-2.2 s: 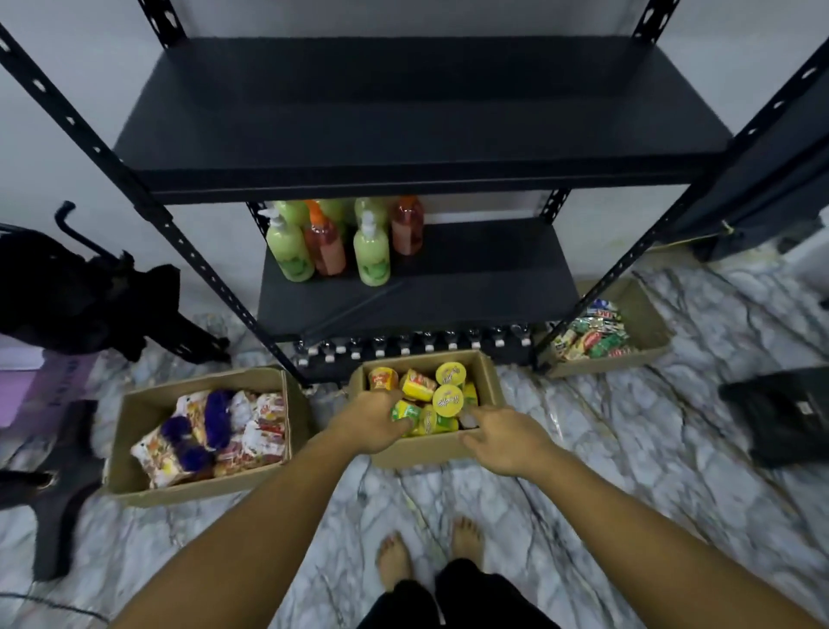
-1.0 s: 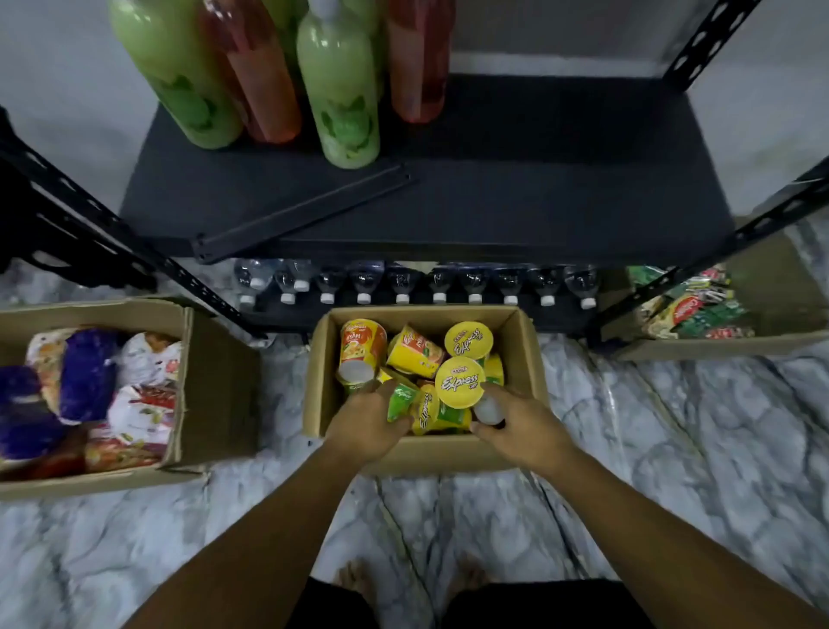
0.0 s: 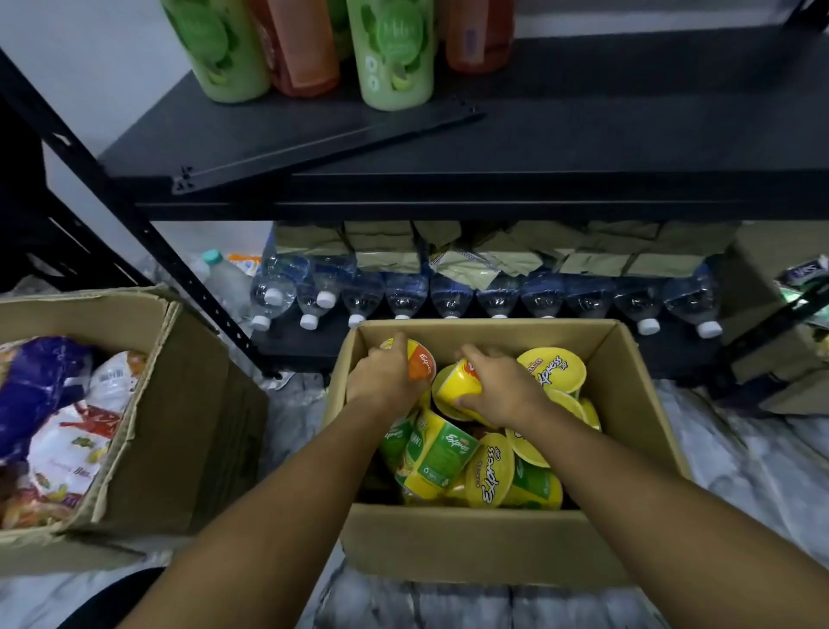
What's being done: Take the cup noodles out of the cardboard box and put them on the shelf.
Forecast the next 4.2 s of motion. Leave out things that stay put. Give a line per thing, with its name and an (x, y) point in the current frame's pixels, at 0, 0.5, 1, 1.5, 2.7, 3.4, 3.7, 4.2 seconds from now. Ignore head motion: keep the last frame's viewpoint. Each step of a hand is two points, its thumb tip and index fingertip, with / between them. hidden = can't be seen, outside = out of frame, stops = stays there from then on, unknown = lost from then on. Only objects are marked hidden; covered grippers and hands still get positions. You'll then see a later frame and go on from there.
yellow and orange noodle cup: (411, 363) (418, 372) (419, 400) (432, 408) (429, 414) (402, 216) hidden hidden
yellow and orange noodle cup: (459, 388) (492, 378) (496, 409) (501, 437) (502, 439) (680, 186) hidden hidden
left hand: (429, 376)/(400, 341) (435, 397)/(393, 335) (440, 438)/(393, 352) (454, 456)/(413, 355) (455, 436)/(411, 367) (438, 348)/(370, 175) unknown
right hand: (454, 402)/(459, 358) (486, 409)/(516, 330) (502, 453)/(510, 352) (488, 484)/(503, 374) (489, 483)/(506, 375) (570, 397)/(617, 174) unknown

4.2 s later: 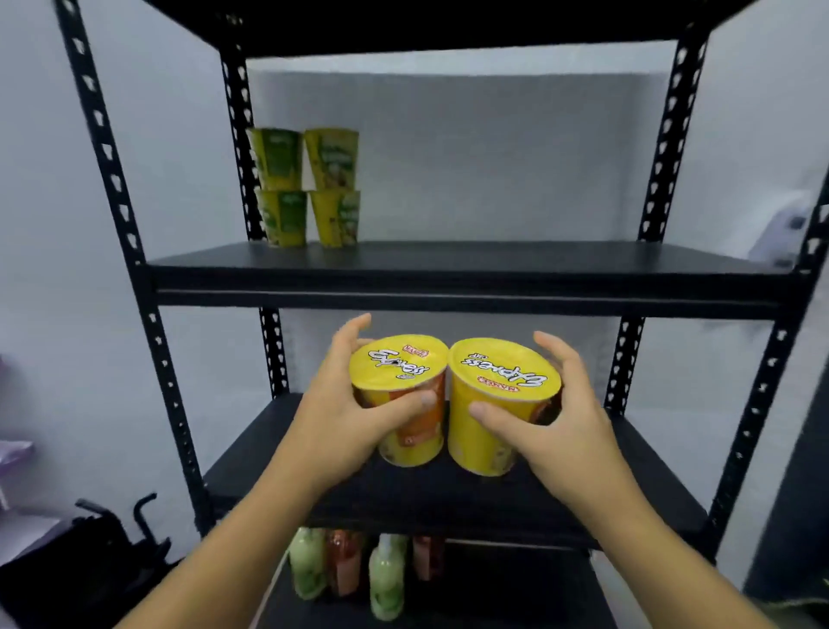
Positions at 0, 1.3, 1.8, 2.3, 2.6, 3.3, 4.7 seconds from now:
yellow and orange noodle cup: (405, 397) (409, 226) (408, 222) stops
yellow and orange noodle cup: (499, 402) (472, 225) (476, 222) (468, 219) stops
left hand: (430, 402)/(373, 312) (423, 207)/(382, 172) (415, 217)/(388, 196) (417, 215)/(398, 207) (418, 214)/(399, 206) (427, 234)/(410, 232) (366, 617)/(377, 556)
right hand: (481, 413)/(538, 327) (449, 217)/(505, 169) (459, 221)/(496, 199) (456, 220)/(479, 211) (453, 218)/(483, 202) (462, 236)/(470, 235) outside/(390, 566)

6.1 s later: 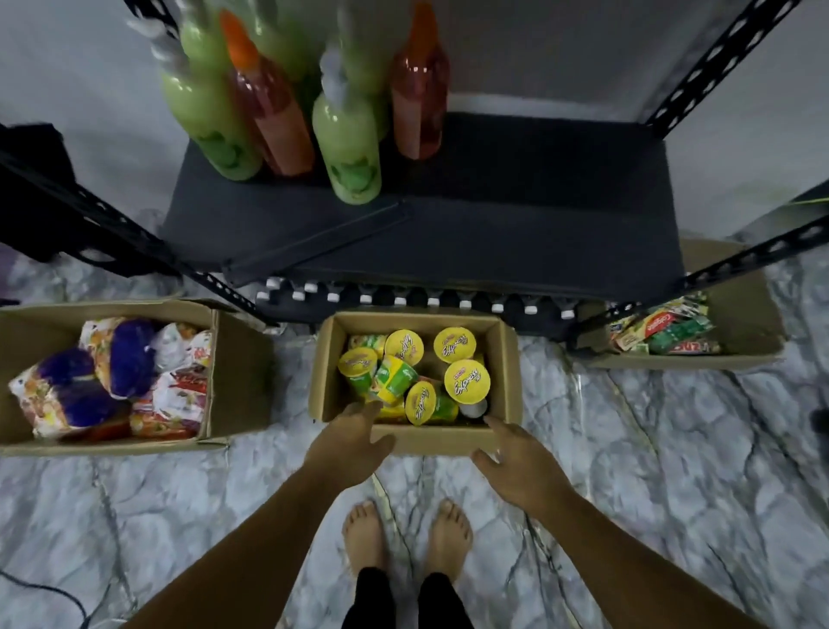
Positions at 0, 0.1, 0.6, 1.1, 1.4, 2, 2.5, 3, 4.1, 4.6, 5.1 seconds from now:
yellow and orange noodle cup: (391, 410) (391, 410) (391, 410) (391, 410) (391, 410) (391, 410) (400, 407) (399, 413) (371, 390) stops
yellow and orange noodle cup: hidden hidden hidden (425, 379) (425, 379) (414, 382) (420, 381) (418, 381) (411, 361) (411, 391) (406, 399)
yellow and green noodle cup: (394, 379) (394, 379) (394, 379) (403, 375) (398, 374) (399, 355) (382, 353) stops
left hand: (395, 436)/(380, 404) (402, 418)/(386, 389) (409, 384)/(390, 348) (404, 390)/(394, 360) (402, 388)/(387, 357) (395, 355)/(394, 336) (396, 407)/(405, 399) (394, 400)/(397, 401) (362, 385)/(358, 384) (374, 398)/(369, 394) (380, 405)/(366, 371)
right hand: (472, 449)/(485, 411) (465, 433)/(477, 397) (449, 407)/(473, 363) (451, 405)/(470, 363) (441, 390)/(449, 368) (416, 379)/(417, 379) (414, 380)/(421, 382) (417, 380)/(422, 376) (421, 369)/(424, 367) (414, 410)/(419, 408) (399, 424)/(406, 369)

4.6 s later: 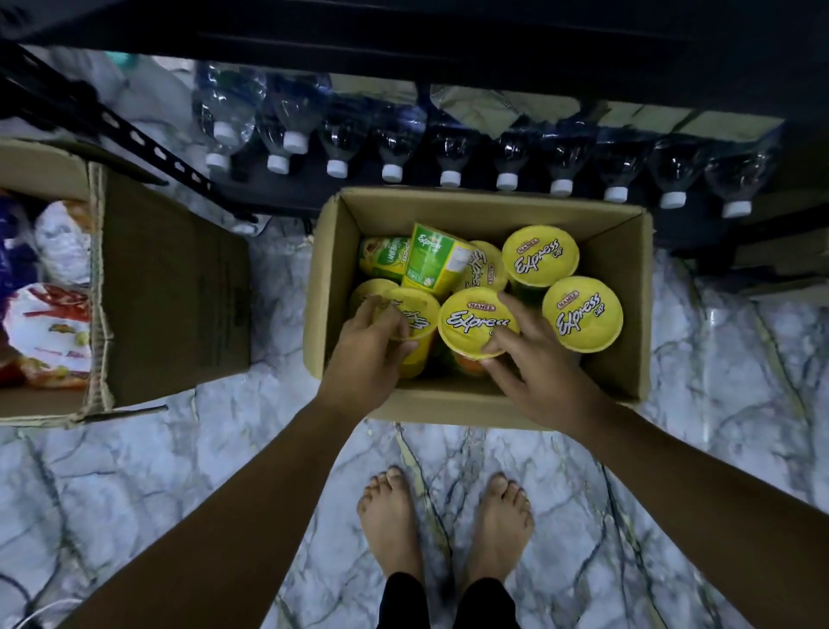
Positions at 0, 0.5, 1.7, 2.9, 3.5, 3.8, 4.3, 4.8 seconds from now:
yellow and orange noodle cup: (409, 329) (412, 325) (402, 376) hidden hidden hidden hidden hidden
yellow and orange noodle cup: (475, 329) (465, 342) outside hidden hidden hidden hidden hidden
left hand: (413, 340)/(404, 334) (421, 351)/(395, 292) unknown
right hand: (483, 363)/(492, 361) (453, 385)/(468, 292) unknown

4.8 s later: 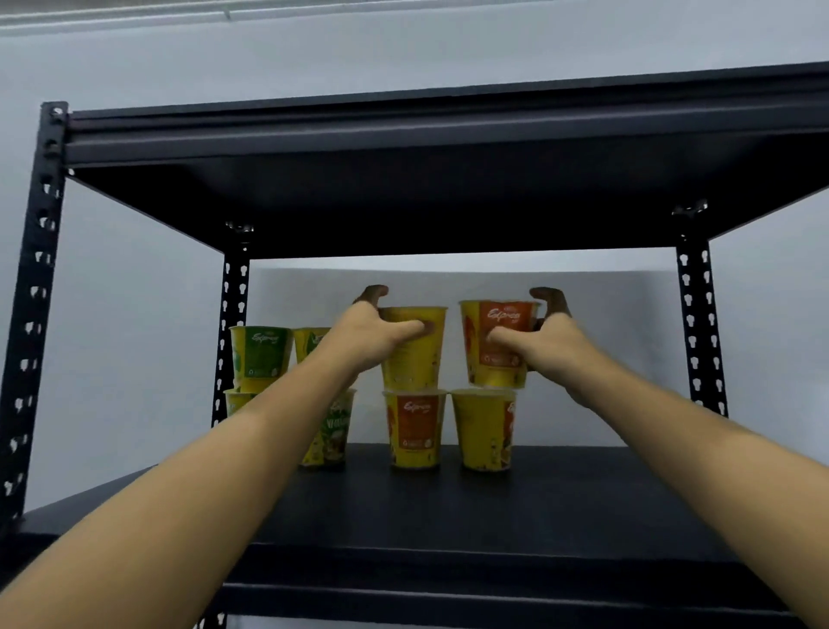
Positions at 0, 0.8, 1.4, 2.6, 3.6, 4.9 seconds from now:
yellow and orange noodle cup: (497, 344) (481, 358) stops
left hand: (430, 321)/(389, 285) (435, 336)/(392, 307) (427, 361)/(389, 318) (441, 510)/(444, 524) unknown
right hand: (489, 334)/(515, 314) (467, 351)/(508, 317) (490, 366)/(518, 330) (485, 527)/(496, 511) unknown

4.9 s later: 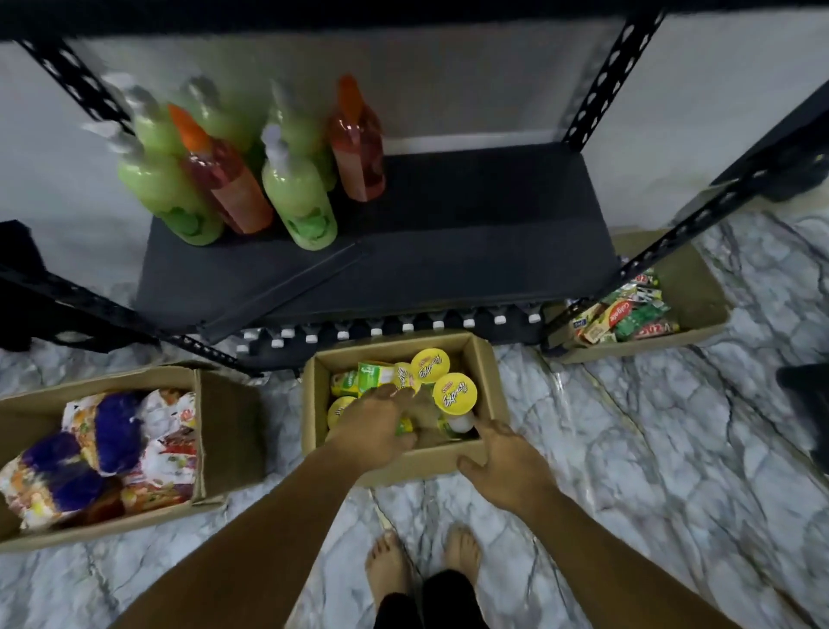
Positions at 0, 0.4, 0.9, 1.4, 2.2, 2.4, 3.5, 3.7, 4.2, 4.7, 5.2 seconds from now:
yellow and green noodle cup: (430, 366) (432, 366) (437, 369) (419, 409) (404, 416) (404, 414) hidden hidden hidden hidden hidden
yellow and green noodle cup: (455, 394) (452, 392) (446, 393) (449, 408) (438, 414) (441, 410) hidden hidden hidden hidden hidden
left hand: (416, 434)/(414, 387) (427, 398)/(430, 357) (420, 390)/(449, 358) (417, 434)/(420, 386) (413, 440)/(403, 392) (418, 441)/(406, 385) unknown
right hand: (458, 455)/(468, 414) (439, 410)/(459, 372) (437, 412)/(451, 368) (439, 433)/(450, 385) (436, 441)/(430, 390) (421, 439)/(434, 381) unknown

